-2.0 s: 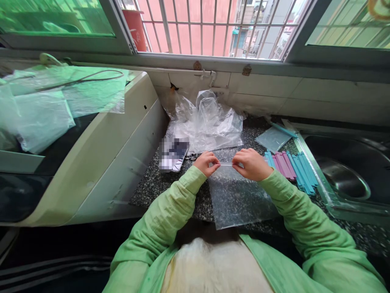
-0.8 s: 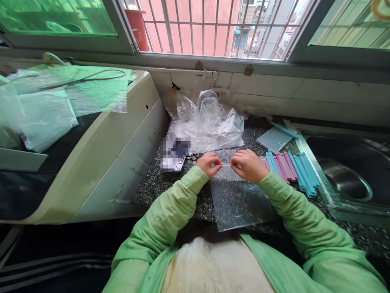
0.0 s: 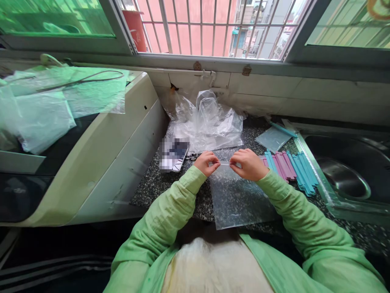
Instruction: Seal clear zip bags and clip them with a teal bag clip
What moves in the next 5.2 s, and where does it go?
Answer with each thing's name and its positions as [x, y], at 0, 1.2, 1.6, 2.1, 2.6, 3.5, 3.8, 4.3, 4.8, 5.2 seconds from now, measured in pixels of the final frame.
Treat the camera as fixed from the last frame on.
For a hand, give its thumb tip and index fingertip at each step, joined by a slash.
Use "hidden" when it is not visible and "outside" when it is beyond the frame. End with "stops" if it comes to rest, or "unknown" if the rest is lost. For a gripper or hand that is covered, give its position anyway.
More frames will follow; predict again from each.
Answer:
clear plastic zip bag: [239, 192] [239, 190] [238, 186] [232, 181] [234, 181] [234, 182] [229, 182] [236, 182] [230, 178] [230, 179]
left hand: [220, 163]/[219, 165] [219, 162]/[217, 164] [213, 158]/[213, 160] [212, 155]/[211, 149] [222, 162]/[225, 158] [225, 165]/[229, 159] [226, 165]/[228, 159] [234, 189]/[228, 174] [238, 207]/[234, 190] [229, 200]/[230, 186]
right hand: [230, 165]/[232, 165] [229, 163]/[230, 165] [236, 160]/[236, 157] [247, 155]/[247, 156] [245, 154]/[245, 155] [246, 170]/[247, 174] [231, 169]/[232, 173] [250, 172]/[251, 174] [244, 169]/[245, 172] [245, 169]/[247, 170]

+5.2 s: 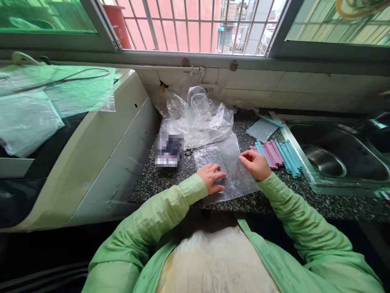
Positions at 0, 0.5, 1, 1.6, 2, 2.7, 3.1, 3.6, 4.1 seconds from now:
clear plastic zip bag: [224, 169] [223, 176] [218, 177] [219, 175] [219, 176] [225, 170] [222, 177] [223, 185] [221, 185]
left hand: [225, 189]/[225, 176] [214, 167]/[217, 165] [222, 147]/[216, 148] [207, 151]/[206, 152] [206, 153]/[205, 151] [209, 148]/[209, 151] [211, 147]/[208, 150] [216, 153]/[211, 155] [214, 152]/[212, 150]
right hand: [238, 158]/[239, 159] [222, 164]/[223, 167] [214, 172]/[214, 173] [220, 195]/[219, 192] [223, 197]/[221, 195] [232, 162]/[231, 162] [230, 169]/[236, 170] [224, 152]/[227, 155] [225, 151]/[229, 155]

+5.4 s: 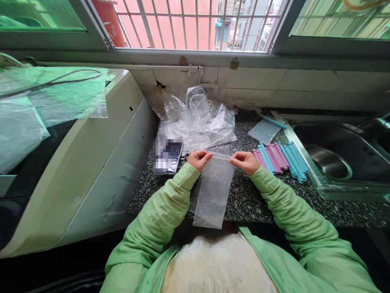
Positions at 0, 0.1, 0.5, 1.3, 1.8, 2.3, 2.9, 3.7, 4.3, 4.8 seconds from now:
clear plastic zip bag: [213, 190] [213, 190] [213, 194] [224, 173] [231, 168] [237, 152] [237, 147] [232, 162] [231, 160] [232, 164]
left hand: [214, 153]/[208, 161] [214, 153]/[208, 161] [219, 157]/[211, 164] [224, 167]/[213, 170] [225, 172]/[215, 175] [210, 157]/[208, 162] [216, 168]/[216, 171] [215, 163]/[212, 162] [212, 164]/[207, 167] [212, 167]/[208, 170]
right hand: [229, 160]/[232, 163] [229, 161]/[233, 163] [224, 164]/[227, 165] [241, 148]/[243, 151] [247, 144]/[247, 147] [258, 138]/[258, 140] [260, 136]/[261, 139] [249, 142]/[251, 146] [251, 143]/[253, 146] [248, 147]/[248, 146]

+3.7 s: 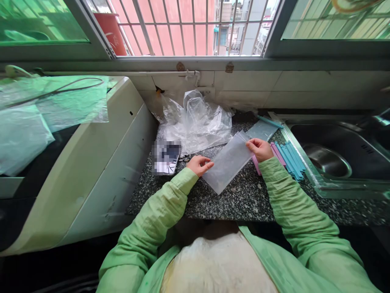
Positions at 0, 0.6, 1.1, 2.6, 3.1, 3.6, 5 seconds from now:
clear plastic zip bag: [229, 162] [228, 160] [229, 164] [225, 180] [219, 185] [219, 189] [217, 200]
left hand: [212, 163]/[210, 162] [209, 165]/[204, 168] [209, 168]/[205, 170] [217, 178]/[207, 181] [218, 173]/[206, 177] [219, 172]/[208, 178] [215, 165]/[210, 170]
right hand: [245, 142]/[247, 146] [246, 143]/[249, 146] [244, 147]/[244, 146] [237, 154]/[240, 156] [231, 158]/[234, 159] [228, 160]/[231, 162] [219, 166]/[222, 169]

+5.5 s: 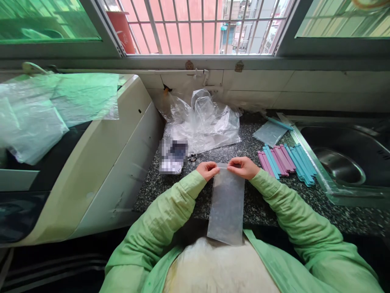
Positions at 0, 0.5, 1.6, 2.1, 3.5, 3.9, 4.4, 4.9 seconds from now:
clear plastic zip bag: [227, 203] [224, 203] [220, 203] [220, 200] [226, 205] [226, 201] [226, 198] [227, 193]
left hand: [225, 169]/[217, 173] [223, 167]/[217, 171] [224, 168]/[215, 172] [221, 166]/[214, 170] [218, 169]/[216, 171] [218, 167]/[214, 170] [216, 164]/[213, 168] [215, 162]/[210, 165]

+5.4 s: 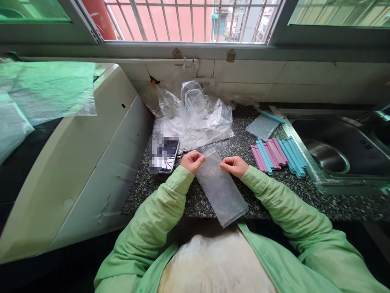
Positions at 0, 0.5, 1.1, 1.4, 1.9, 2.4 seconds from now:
clear plastic zip bag: [220, 187] [219, 181] [218, 177] [218, 177] [216, 174] [217, 173]
left hand: [206, 157]/[202, 161] [201, 154]/[200, 159] [197, 151]/[196, 156] [196, 151]/[195, 156] [193, 149]/[192, 154] [193, 150]/[193, 155]
right hand: [218, 166]/[224, 170] [222, 167]/[226, 171] [228, 171]/[233, 175] [228, 171]/[232, 175] [239, 175]/[242, 179] [241, 177]/[241, 179]

